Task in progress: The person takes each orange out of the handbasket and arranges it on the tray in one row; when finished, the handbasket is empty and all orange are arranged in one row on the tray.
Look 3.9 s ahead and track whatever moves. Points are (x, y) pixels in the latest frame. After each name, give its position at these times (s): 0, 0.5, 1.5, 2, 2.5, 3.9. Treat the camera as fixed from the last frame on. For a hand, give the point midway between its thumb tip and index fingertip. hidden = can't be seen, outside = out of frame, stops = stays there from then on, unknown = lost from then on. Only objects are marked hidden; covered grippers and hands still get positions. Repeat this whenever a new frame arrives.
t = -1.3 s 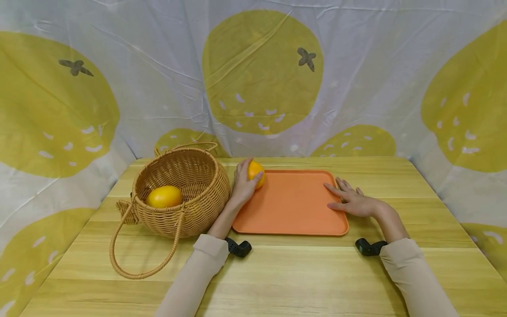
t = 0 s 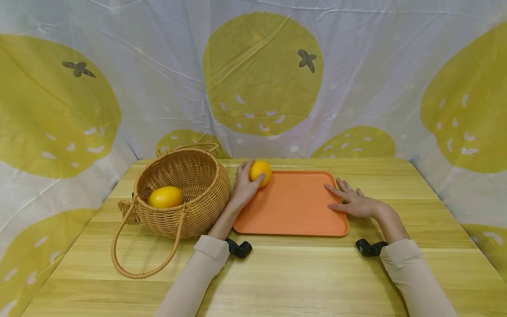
left hand: (255, 167) (257, 167) (259, 169) (255, 167) (256, 167) (287, 88)

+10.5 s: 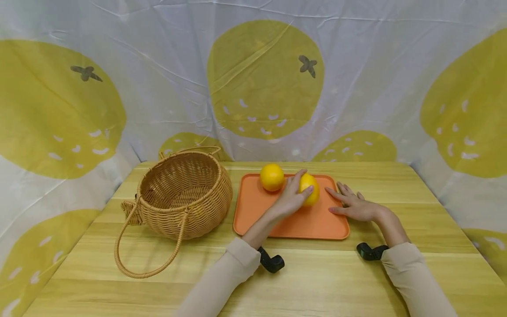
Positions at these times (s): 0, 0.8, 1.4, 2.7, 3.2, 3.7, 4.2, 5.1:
orange: (306, 189) (283, 177) stops
left hand: (306, 177) (281, 166) (283, 168) (281, 168) (282, 168) (281, 169) (280, 173) (279, 134)

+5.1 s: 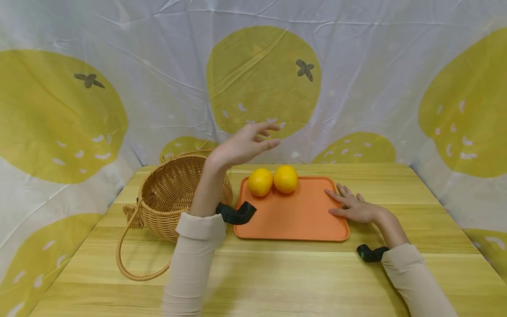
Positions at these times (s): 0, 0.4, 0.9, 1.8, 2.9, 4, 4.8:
orange: hidden hidden hidden hidden (182, 211) (180, 208) (190, 203)
left hand: (276, 136) (246, 138) (201, 169) (192, 205) (188, 209) (187, 215) (195, 200)

